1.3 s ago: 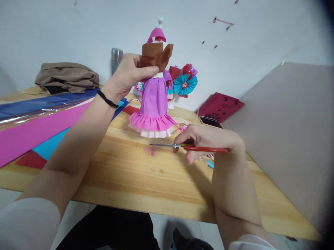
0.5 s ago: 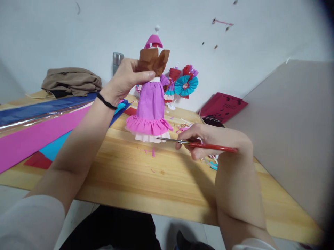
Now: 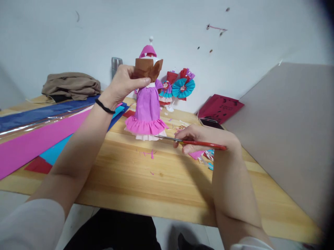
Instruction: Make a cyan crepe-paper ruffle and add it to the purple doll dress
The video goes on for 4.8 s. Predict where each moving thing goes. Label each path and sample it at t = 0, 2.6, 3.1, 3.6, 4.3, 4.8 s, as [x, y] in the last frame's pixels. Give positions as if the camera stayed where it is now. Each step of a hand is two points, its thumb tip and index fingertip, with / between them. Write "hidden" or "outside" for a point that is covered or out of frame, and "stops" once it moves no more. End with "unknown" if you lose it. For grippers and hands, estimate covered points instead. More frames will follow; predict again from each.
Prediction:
purple and pink paper doll dress with brown bodice on a mini mannequin: [148, 97] [145, 95] [158, 115] [169, 122] [165, 121] [166, 121]
scissors with red and yellow handles: [185, 142] [129, 152] stops
left hand: [151, 81]/[149, 78] [151, 83]/[145, 84] unknown
right hand: [181, 155]/[179, 152] [165, 147]/[169, 148] [175, 105]/[175, 98] [203, 89]/[193, 88] [184, 95]/[182, 98] [184, 93]/[183, 97]

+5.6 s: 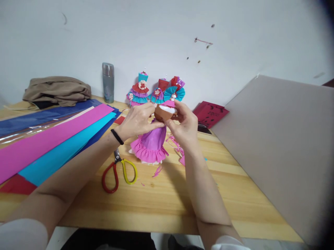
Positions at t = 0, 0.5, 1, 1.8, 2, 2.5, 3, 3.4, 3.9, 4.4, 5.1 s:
purple and pink paper doll dress with brown bodice on a mini mannequin: [156, 134] [155, 135] [154, 135] [153, 135] [153, 135] [152, 135] stops
left hand: [163, 123]/[155, 119] [162, 126]/[154, 118] [160, 124]/[163, 121] [162, 123]/[167, 119] [162, 124]/[167, 118] [164, 114]/[165, 108] [158, 114]/[167, 108] [163, 113]/[166, 112] stops
right hand: [162, 117]/[167, 101] [163, 117]/[164, 103] [161, 118]/[164, 102] [164, 120]/[171, 104] [169, 118]/[173, 108] [166, 118]/[166, 109] [166, 119]/[164, 116] [166, 120]/[166, 118] [169, 124]/[167, 128] [165, 124]/[163, 128] [165, 123]/[160, 126]

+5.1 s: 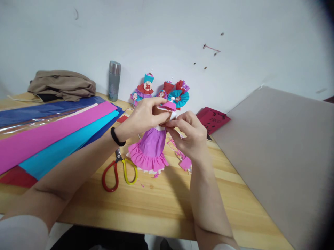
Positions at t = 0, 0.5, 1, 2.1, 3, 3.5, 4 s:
purple and pink paper doll dress with brown bodice on a mini mannequin: [154, 138] [155, 138] [155, 139] [155, 140] [157, 141] stops
left hand: [168, 115]/[172, 115] [168, 115]/[173, 115] [169, 117]/[176, 115] [171, 117]/[177, 108] [169, 125]/[180, 102] [161, 134]/[176, 112] [166, 138]/[178, 121]
right hand: [171, 125]/[165, 128] [167, 122]/[165, 126] [168, 120]/[179, 107] [171, 120]/[173, 113] [175, 116]/[176, 117] [178, 116]/[176, 114] [185, 113]/[180, 113]

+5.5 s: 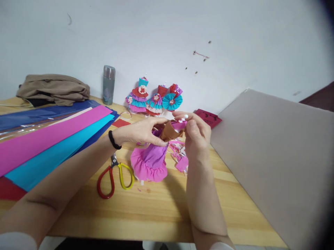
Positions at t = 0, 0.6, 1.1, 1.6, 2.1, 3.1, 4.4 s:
purple and pink paper doll dress with brown bodice on a mini mannequin: [156, 150] [156, 150] [157, 154] [158, 157] [159, 156] [161, 140] [161, 140]
left hand: [169, 145]/[181, 127] [169, 145]/[176, 133] [174, 152]/[174, 141] [178, 155]/[174, 145] [177, 152]/[173, 143] [169, 127]/[170, 107] [167, 122]/[173, 112]
right hand: [186, 119]/[174, 119] [183, 118]/[173, 120] [201, 117]/[174, 127] [202, 120]/[176, 135] [205, 118]/[177, 126] [177, 116]/[176, 115] [180, 116]/[180, 116]

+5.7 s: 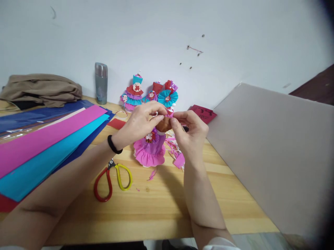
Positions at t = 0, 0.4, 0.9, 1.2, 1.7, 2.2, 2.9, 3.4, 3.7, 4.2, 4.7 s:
purple and pink paper doll dress with brown bodice on a mini mannequin: [156, 141] [156, 141] [156, 140] [156, 140] [156, 139] [158, 140] [144, 121] [136, 108] [133, 105] [132, 101] [132, 102]
left hand: [163, 117]/[167, 119] [162, 113]/[168, 112] [160, 110]/[164, 110] [146, 121]/[156, 120] [156, 115]/[160, 115] [175, 108]/[177, 107] [161, 77]/[155, 79] [152, 59]/[145, 60] [147, 54]/[141, 53] [146, 47]/[139, 49] [147, 46]/[140, 47]
right hand: [173, 118]/[171, 119] [174, 118]/[171, 119] [178, 115]/[175, 118] [186, 113]/[181, 117] [186, 115]/[183, 117] [190, 114]/[185, 117] [192, 116]/[188, 118] [178, 124]/[176, 128] [160, 158]/[157, 160] [106, 191]/[111, 177] [120, 178]/[110, 168]

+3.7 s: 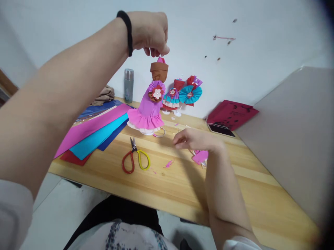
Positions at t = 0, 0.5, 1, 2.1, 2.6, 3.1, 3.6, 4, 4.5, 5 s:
purple and pink paper doll dress with brown bodice on a mini mannequin: [153, 100] [152, 97] [152, 97] [155, 85] [149, 89] [149, 92] [151, 95] [151, 99] [155, 103] [157, 105]
scissors with red and yellow handles: [135, 154] [132, 154] [133, 152] [131, 155] [154, 165] [179, 141] [179, 139] [178, 142] [177, 144] [176, 146]
left hand: [165, 56]/[161, 56] [164, 51]/[159, 52] [164, 50]/[160, 51] [163, 34]/[164, 35] [162, 37]/[163, 40] [162, 42]/[164, 46] [169, 46]/[171, 50] [174, 51]/[176, 54] [182, 55]/[184, 58] [184, 61]/[187, 62]
right hand: [176, 147]/[173, 148] [130, 166]/[134, 158] [141, 160]/[134, 151] [137, 161]/[131, 153] [153, 171]/[146, 166] [177, 155]/[170, 144] [175, 150]/[167, 141] [173, 155]/[164, 143] [172, 158]/[164, 147] [173, 160]/[167, 149]

